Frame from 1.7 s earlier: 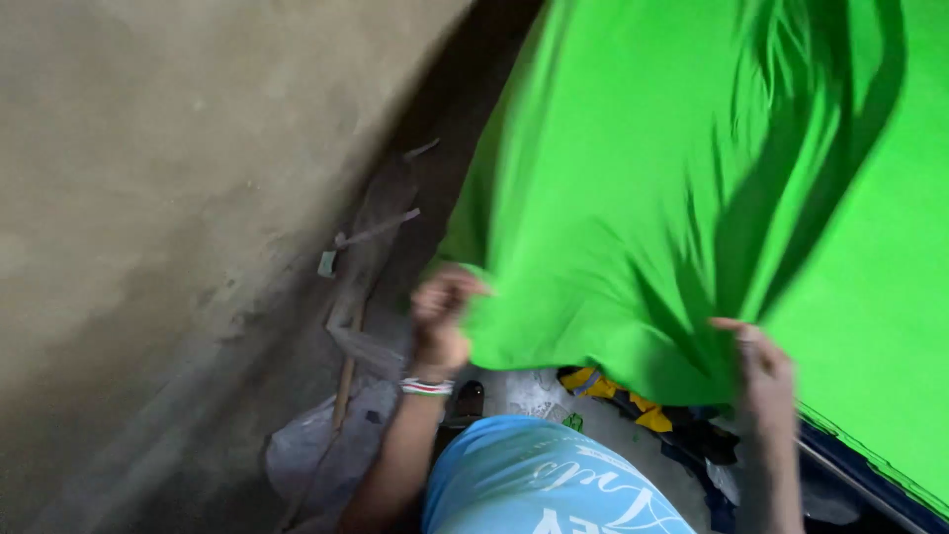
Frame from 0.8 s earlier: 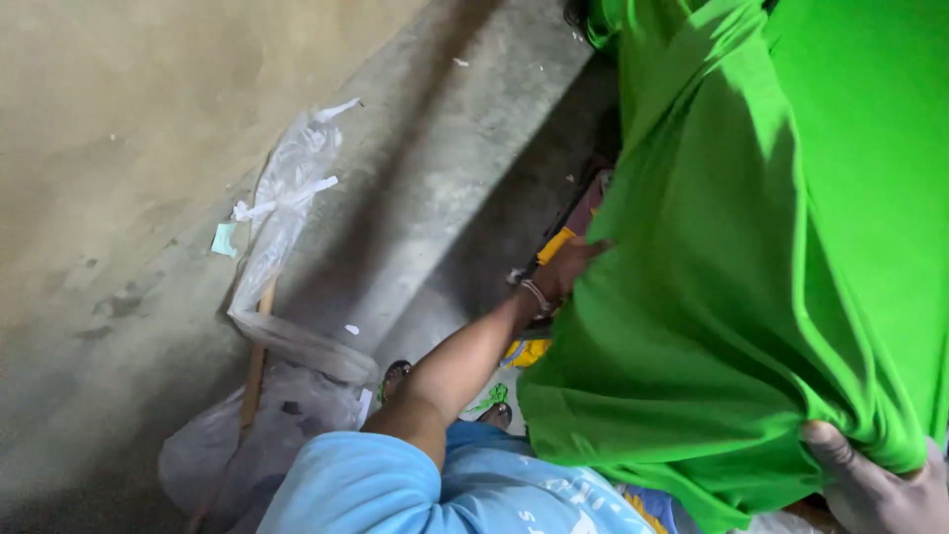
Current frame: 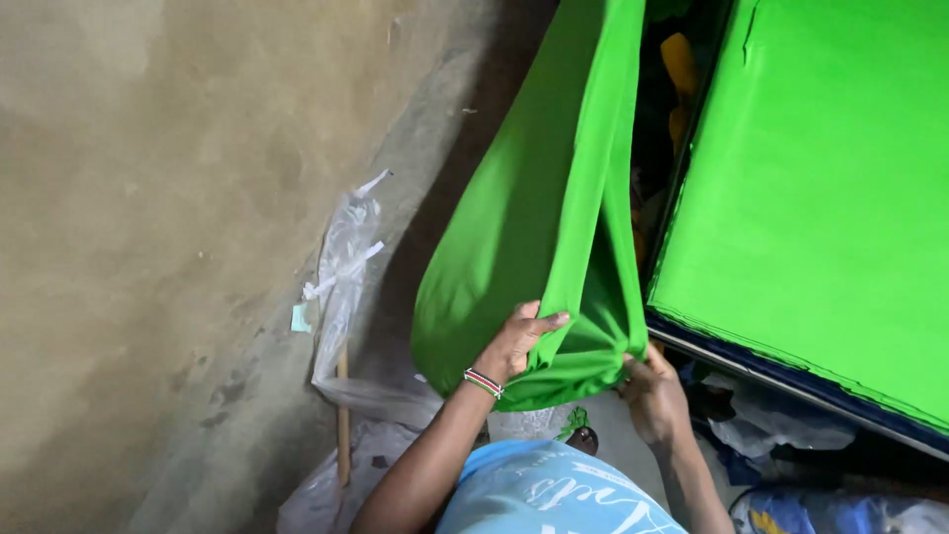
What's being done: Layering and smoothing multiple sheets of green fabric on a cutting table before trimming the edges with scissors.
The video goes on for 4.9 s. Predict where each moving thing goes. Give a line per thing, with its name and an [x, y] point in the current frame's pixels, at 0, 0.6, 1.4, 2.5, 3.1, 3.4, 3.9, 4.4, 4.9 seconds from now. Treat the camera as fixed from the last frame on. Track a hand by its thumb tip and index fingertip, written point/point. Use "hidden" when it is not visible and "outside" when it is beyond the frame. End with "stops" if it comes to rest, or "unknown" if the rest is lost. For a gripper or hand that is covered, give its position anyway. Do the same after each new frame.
green fabric sheet: [549, 208] [616, 171] [639, 189] [648, 195] [644, 188] [640, 190] [626, 199] [633, 181] [657, 194]
left hand: [569, 315]/[570, 303] [547, 266]/[546, 261] [597, 241]/[589, 225] [611, 273]/[601, 285] [627, 276]/[625, 277] [621, 291]/[620, 292] [593, 306]/[598, 307] [575, 328]/[584, 321] [579, 337]/[574, 333]
right hand: [623, 359]/[617, 332] [648, 339]/[645, 328] [662, 311]/[663, 306] [682, 308]/[684, 305] [649, 317]/[650, 310] [636, 315]/[638, 309] [607, 329]/[608, 327] [595, 351]/[598, 350] [611, 330]/[610, 328]

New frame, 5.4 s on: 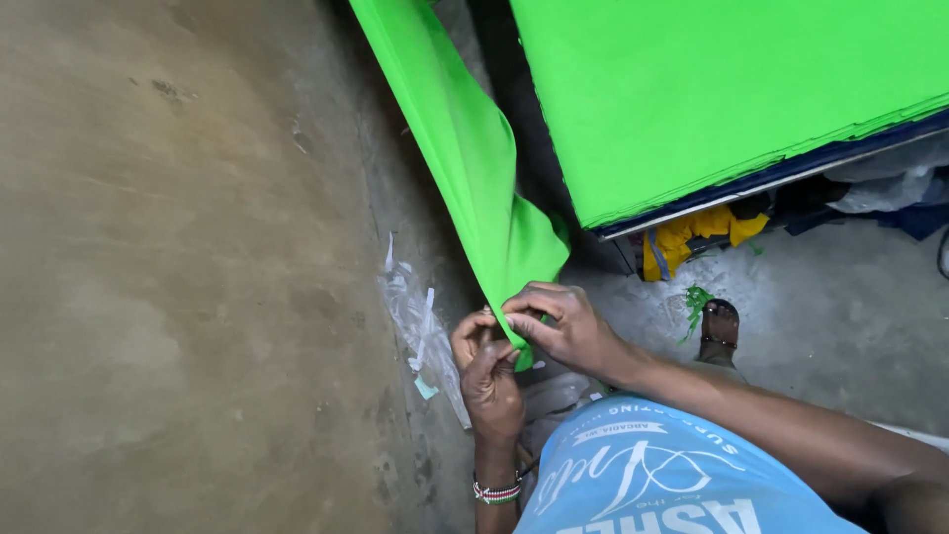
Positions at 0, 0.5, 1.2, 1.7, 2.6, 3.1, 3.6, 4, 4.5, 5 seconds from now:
green fabric sheet: [467, 163] [463, 155] [465, 166] [462, 170] [466, 168] [466, 170] [464, 177] [475, 198] [482, 237] [445, 239]
left hand: [504, 348]/[518, 351] [486, 311]/[487, 306] [484, 326]/[488, 330] [480, 323]/[473, 331] [472, 317]/[477, 315] [482, 340]/[477, 331] [488, 341]/[490, 332] [496, 347]/[506, 334] [501, 348]/[514, 340] [458, 359]/[475, 366]
right hand: [506, 319]/[502, 315] [504, 316]/[497, 311] [502, 326]/[499, 324] [500, 330]/[499, 330] [492, 332]/[491, 333] [502, 346]/[495, 336] [507, 348]/[508, 344] [514, 349]/[520, 350] [516, 357]/[519, 357] [490, 391]/[497, 390]

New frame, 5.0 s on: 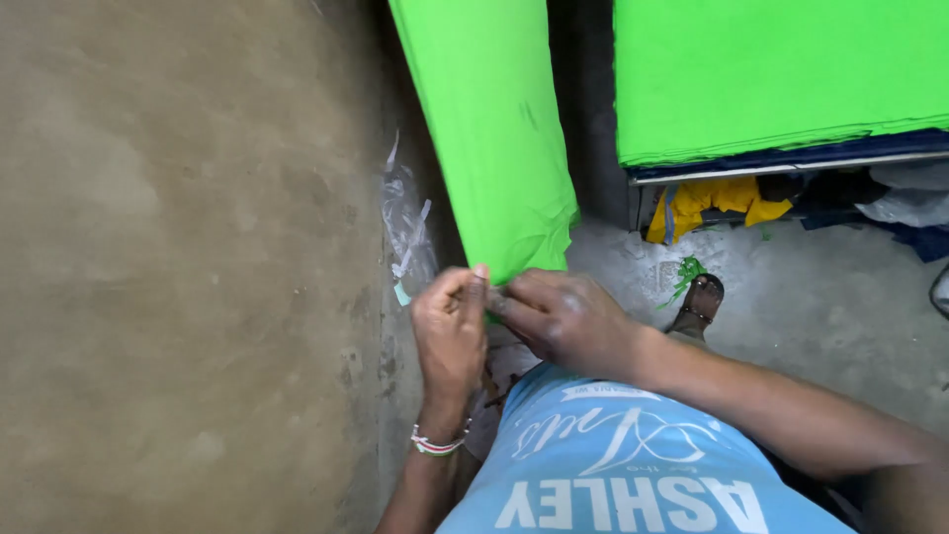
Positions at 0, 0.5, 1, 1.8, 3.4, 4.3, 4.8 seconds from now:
green fabric sheet: [492, 133] [200, 131] [325, 92] outside outside outside outside
right hand: [503, 311]/[508, 312] [509, 224]/[495, 220] [652, 208]/[659, 215] outside unknown

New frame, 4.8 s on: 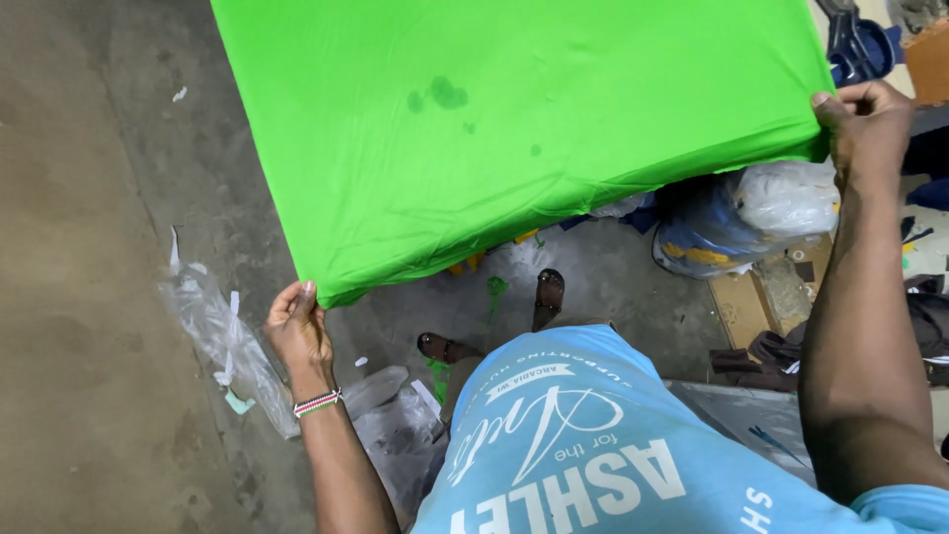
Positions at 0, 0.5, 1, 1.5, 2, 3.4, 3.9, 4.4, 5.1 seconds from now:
green fabric sheet: [504, 96] [471, 70] [460, 64] [517, 58] [436, 122] outside stops
black-handled scissors: [845, 27] [845, 27] outside hidden hidden [222, 289] [235, 301] [231, 296] [255, 293]
left hand: [310, 287]/[300, 286] [311, 289]/[300, 286] [304, 289]/[291, 284] [332, 274]/[326, 269] [277, 261]/[285, 255] [282, 248]/[290, 254] stops
right hand: [813, 98]/[829, 99] [851, 116]/[844, 122] [813, 56]/[835, 30] unknown

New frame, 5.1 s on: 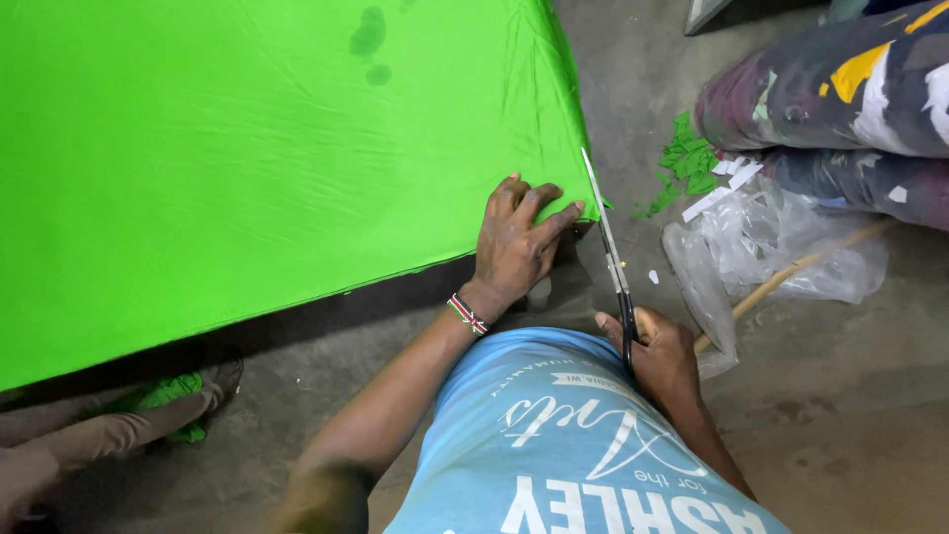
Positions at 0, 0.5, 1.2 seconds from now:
black-handled scissors: [618, 274] [622, 255] [604, 201]
right hand: [602, 322]/[623, 339] [600, 304]/[622, 322] [599, 253]/[620, 272]

